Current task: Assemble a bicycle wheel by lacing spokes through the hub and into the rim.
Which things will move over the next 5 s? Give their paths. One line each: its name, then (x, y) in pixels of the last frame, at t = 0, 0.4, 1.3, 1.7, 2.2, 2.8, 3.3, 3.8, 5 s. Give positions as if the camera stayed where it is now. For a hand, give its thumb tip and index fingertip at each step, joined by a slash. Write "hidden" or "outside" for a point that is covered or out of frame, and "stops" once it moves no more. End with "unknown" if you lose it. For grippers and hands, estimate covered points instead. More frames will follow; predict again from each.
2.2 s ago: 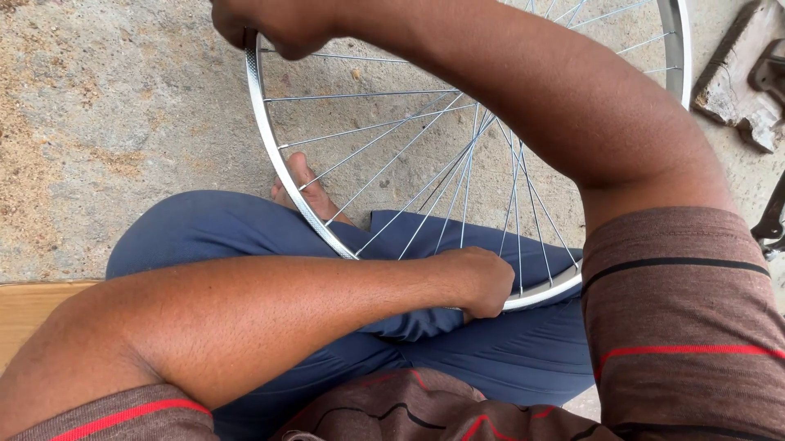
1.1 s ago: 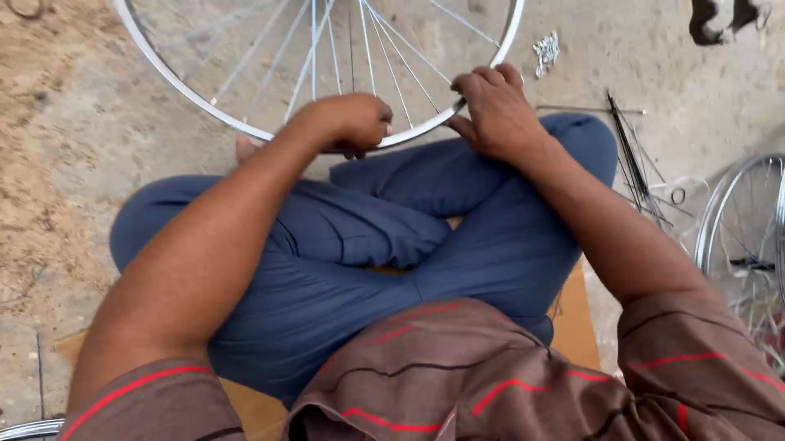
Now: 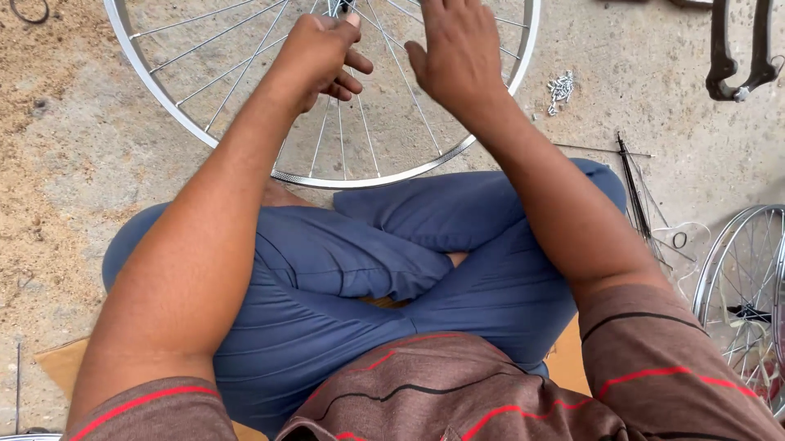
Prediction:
laced silver bicycle wheel: (331, 15) outside (302, 20) (281, 32) (280, 54) (268, 34) (272, 33) (286, 26) outside
small silver spoke nipple: hidden hidden hidden hidden (517, 71) (466, 108) (464, 109) hidden hidden
left hand: (357, 22)/(359, 44) (358, 43)/(361, 56) (417, 72)/(418, 67) (447, 94)/(445, 97) (446, 72)/(445, 86) (443, 79)/(441, 95) (443, 87)/(438, 97) (451, 93)/(442, 110) (415, 113)/(384, 131)
right hand: (408, 57)/(418, 42) (346, 39)/(361, 44) (536, 71)/(537, 63) (522, 60)/(525, 55) (522, 67)/(515, 59) (467, 103)/(478, 94) (461, 103)/(460, 99) (538, 69)/(546, 63) (472, 125)/(471, 124)

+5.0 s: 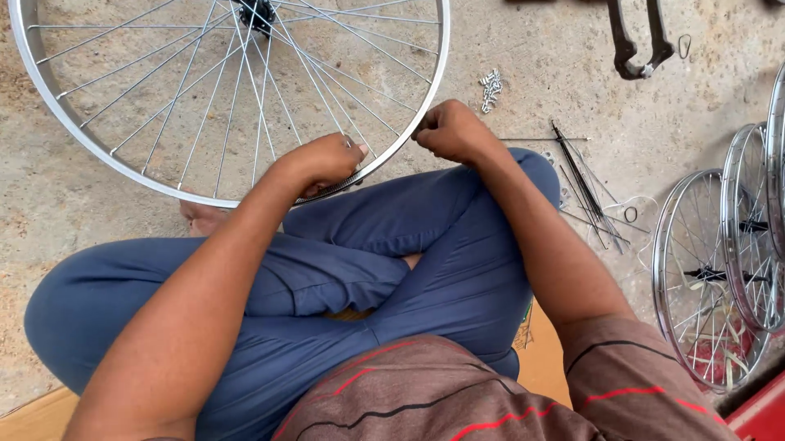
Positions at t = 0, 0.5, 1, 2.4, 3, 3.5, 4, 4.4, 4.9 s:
laced silver bicycle wheel: (245, 25) (232, 45) (237, 55) (235, 21) (211, 0) hidden hidden hidden hidden
left hand: (366, 143)/(341, 163) (392, 118)/(387, 116) (394, 123)/(389, 120) (399, 122)/(389, 137) (408, 138)/(377, 136) unknown
right hand: (420, 146)/(420, 146) (406, 156)/(405, 150) (401, 145)/(409, 136) (403, 141)/(402, 135) (422, 127)/(421, 122) (414, 184)/(409, 178) (378, 220)/(374, 199) (375, 179)/(375, 154) (402, 94)/(406, 94)

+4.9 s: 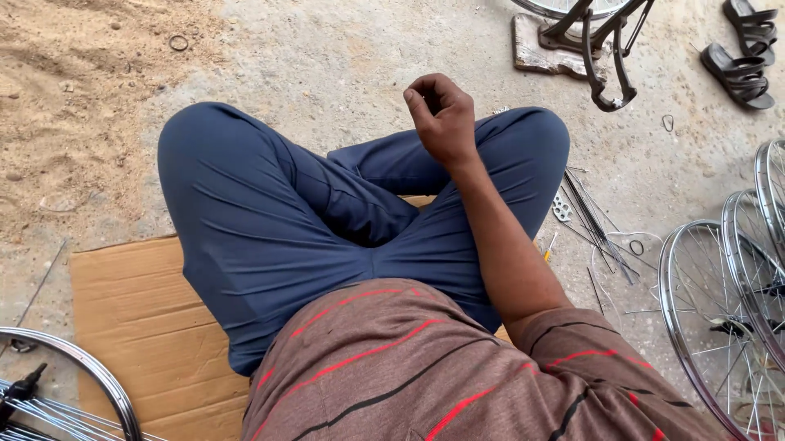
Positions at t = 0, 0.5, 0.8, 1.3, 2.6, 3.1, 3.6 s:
bare chrome wheel rim: (37, 410) (37, 410) (37, 410) outside (309, 12) outside (243, 37)
black hub with loose spokes: (22, 392) (22, 392) outside outside hidden hidden hidden
right hand: (411, 92)/(414, 94) (337, 139)/(339, 135) (334, 139)/(337, 135) (345, 152)/(348, 150) (329, 145)/(322, 124) outside (307, 145)/(311, 156)

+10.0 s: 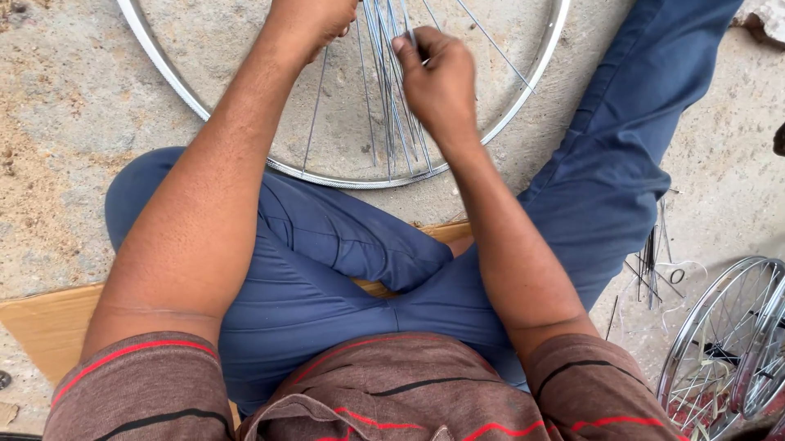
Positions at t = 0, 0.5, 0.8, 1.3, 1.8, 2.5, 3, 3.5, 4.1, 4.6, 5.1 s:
bare chrome wheel rim: (343, 27) (343, 27) (343, 27) (343, 27) (343, 27) (343, 27) (343, 27) (343, 27) (343, 27) (343, 27) outside
black hub with loose spokes: (383, 31) (386, 36) (386, 33) (384, 35) (385, 47) (387, 52) (368, 39) (370, 28) outside outside outside
right hand: (389, 45)/(393, 56) (416, 27)/(422, 37) (430, 2)/(441, 13) (389, 84)/(421, 14) (405, 79)/(414, 38) (403, 71)/(413, 33) unknown

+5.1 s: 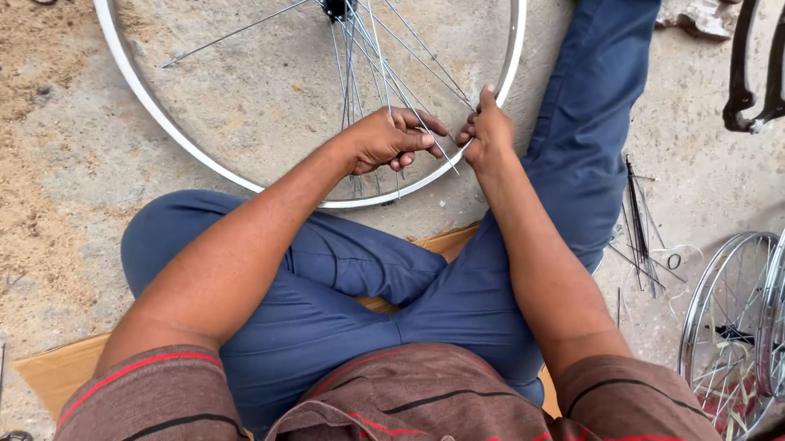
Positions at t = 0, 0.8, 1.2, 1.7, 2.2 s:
bare chrome wheel rim: (309, 37) (403, 115) (398, 124) (397, 135) (403, 130)
black hub with loose spokes: (340, 10) (359, 89) (360, 103) (369, 109) (372, 109)
left hand: (433, 143)/(445, 136) (417, 118)/(423, 118) (414, 126)/(422, 124) stops
right hand: (486, 89)/(474, 106) (587, 93)/(558, 128) (617, 101)/(574, 120) (598, 82)/(556, 112) (591, 76)/(549, 104)

